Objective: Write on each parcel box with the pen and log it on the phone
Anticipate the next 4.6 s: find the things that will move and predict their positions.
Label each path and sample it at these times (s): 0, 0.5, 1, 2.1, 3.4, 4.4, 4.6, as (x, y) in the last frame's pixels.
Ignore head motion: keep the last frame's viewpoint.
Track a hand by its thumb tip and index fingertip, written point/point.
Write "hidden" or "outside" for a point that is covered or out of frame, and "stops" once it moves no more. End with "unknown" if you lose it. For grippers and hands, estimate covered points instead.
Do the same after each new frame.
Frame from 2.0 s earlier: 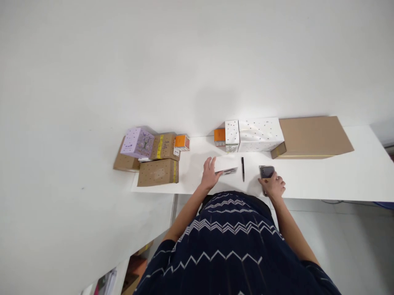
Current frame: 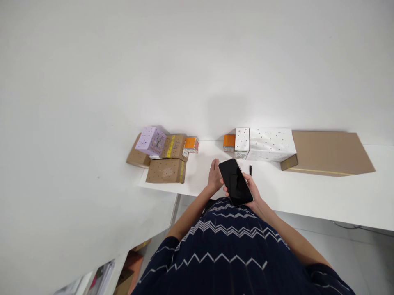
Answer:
smartphone with patterned case: (235, 181) (237, 181) (267, 182) stops
small white box: hidden hidden (232, 167) (205, 149) (211, 141) stops
small orange printed box: (191, 145) (191, 145) (191, 145) (191, 145) (193, 149) (233, 172) (231, 174)
right hand: (241, 173)/(226, 175) (241, 173)/(227, 174) (264, 179)/(264, 173) (262, 189)/(267, 182) (261, 189)/(266, 182) (261, 189)/(266, 181) (261, 184)/(267, 178)

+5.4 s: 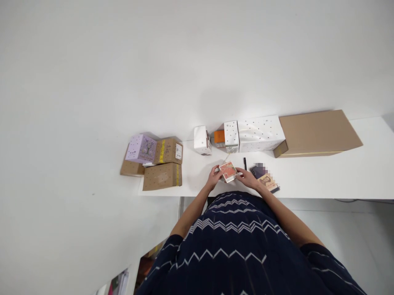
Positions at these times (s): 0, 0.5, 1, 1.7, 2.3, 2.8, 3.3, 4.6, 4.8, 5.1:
black pen: (245, 166) (245, 166) (245, 166) (245, 166) (245, 166) (244, 167) (253, 162) (243, 163) (243, 163) (249, 163)
left hand: (224, 170)/(220, 166) (221, 165)/(221, 163) (224, 168)/(225, 164) (229, 176)/(221, 160) (227, 170)/(226, 164) (231, 176)/(233, 171) (233, 177)/(235, 168) stops
right hand: (237, 176)/(233, 168) (234, 175)/(234, 167) (238, 167)/(235, 172) (234, 173)/(233, 169) (238, 167)/(236, 167) (245, 174)/(246, 175) (244, 161)/(244, 160) (236, 160)/(236, 161) (236, 160)/(236, 161) (241, 160)/(242, 161)

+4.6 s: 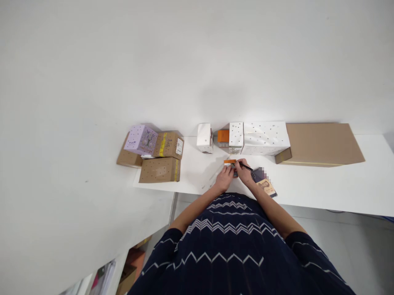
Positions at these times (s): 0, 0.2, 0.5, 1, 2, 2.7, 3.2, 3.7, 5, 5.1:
smartphone with patterned case: (264, 183) (264, 183) (264, 183) (264, 183) (260, 180) (260, 177) (240, 182) stops
black pen: (246, 166) (246, 165) (251, 166) (241, 169) (238, 172) stops
right hand: (237, 162)/(237, 163) (237, 162)/(237, 163) (243, 162)/(243, 164) (239, 175)/(241, 176) (255, 183)/(262, 174) (266, 168)/(249, 168) (243, 171)/(229, 175) stops

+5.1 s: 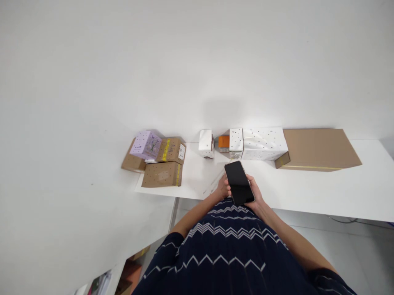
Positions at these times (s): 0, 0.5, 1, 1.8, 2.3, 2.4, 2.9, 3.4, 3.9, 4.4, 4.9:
smartphone with patterned case: (239, 183) (240, 182) (250, 178) (267, 185) (271, 190) stops
small orange printed box: hidden hidden hidden (229, 172) (221, 167) (222, 160) (253, 131) stops
dotted brown box with yellow tape: (162, 175) (162, 175) (162, 175) (162, 175) (162, 175) (162, 175) (162, 175) (162, 175) (186, 181) (223, 173) (224, 173)
right hand: (242, 175)/(229, 176) (243, 175)/(230, 175) (256, 172)/(242, 170) (261, 187)/(266, 181) (252, 183)/(252, 179) (252, 183)/(252, 180) (252, 185)/(251, 181) (248, 185)/(247, 182) (243, 185)/(241, 183) (245, 178)/(240, 174) (245, 177)/(239, 174)

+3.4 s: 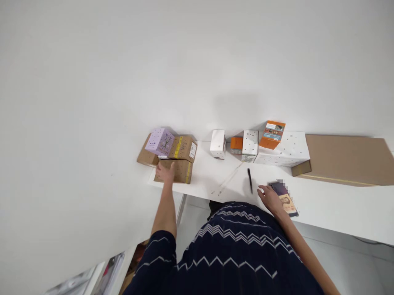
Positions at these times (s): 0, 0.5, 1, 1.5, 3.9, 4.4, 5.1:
dotted brown box with yellow tape: (174, 171) (196, 180) (233, 176) (234, 176) (231, 174) (232, 176) (232, 179)
left hand: (174, 164)/(162, 163) (196, 176)/(180, 170) (217, 175)/(215, 172) (211, 173)/(215, 179) (207, 172)/(211, 172) unknown
right hand: (259, 190)/(258, 187) (253, 189)/(252, 187) (256, 182)/(251, 178) (257, 182)/(250, 178) (258, 176)/(252, 177) (263, 173)/(256, 173) (253, 185)/(254, 184)

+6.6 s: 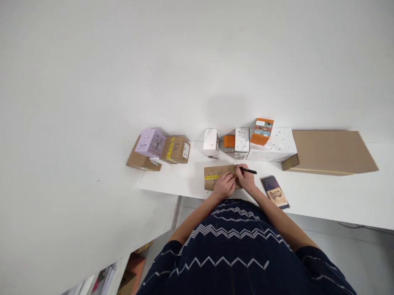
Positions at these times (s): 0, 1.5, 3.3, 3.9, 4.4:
smartphone with patterned case: (275, 193) (275, 193) (238, 185) (238, 185) (242, 183)
black pen: (247, 170) (251, 177) (256, 175) stops
right hand: (238, 168)/(236, 168) (252, 182)/(256, 183) (243, 176)/(229, 178) (242, 176)/(229, 178) (247, 175)/(232, 177)

